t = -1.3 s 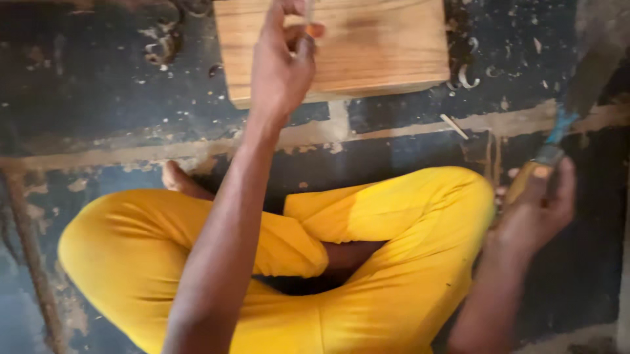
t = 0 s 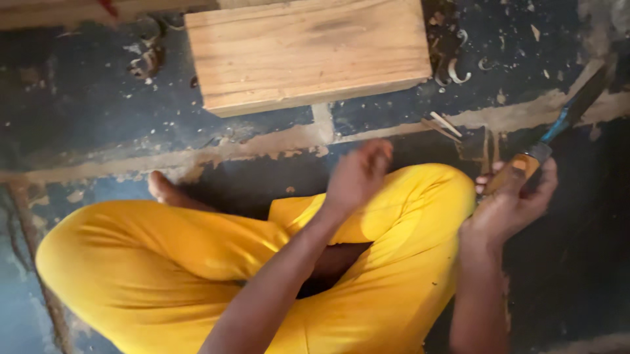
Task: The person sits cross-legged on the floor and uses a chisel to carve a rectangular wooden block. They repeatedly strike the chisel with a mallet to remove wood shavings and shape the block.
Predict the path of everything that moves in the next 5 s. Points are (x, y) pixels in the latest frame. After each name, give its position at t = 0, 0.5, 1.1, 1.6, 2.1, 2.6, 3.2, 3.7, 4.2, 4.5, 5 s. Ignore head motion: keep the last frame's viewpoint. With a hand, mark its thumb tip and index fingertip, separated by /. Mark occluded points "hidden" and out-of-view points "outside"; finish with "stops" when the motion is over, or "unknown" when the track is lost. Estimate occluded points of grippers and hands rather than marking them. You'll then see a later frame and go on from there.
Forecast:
wide chisel with wooden handle and blue neck: (556, 128) (577, 160) (356, 101) (243, 149) (303, 89) (160, 159) (290, 88) (298, 123) (344, 91) (352, 90) (384, 80)
left hand: (387, 158)/(392, 154) (359, 239)/(357, 200) (339, 237)/(341, 196) (317, 274)/(315, 240) (313, 263)/(311, 229) (312, 258)/(316, 235) (311, 259)/(311, 228) stops
right hand: (519, 163)/(540, 154) (507, 186)/(577, 183) (345, 140)/(354, 131) (249, 192)/(262, 167) (299, 127)/(306, 128) (183, 194)/(206, 156) (289, 129)/(311, 94) (284, 173)/(292, 153) (314, 119)/(323, 103) (331, 128)/(336, 103) (375, 111)/(383, 87)

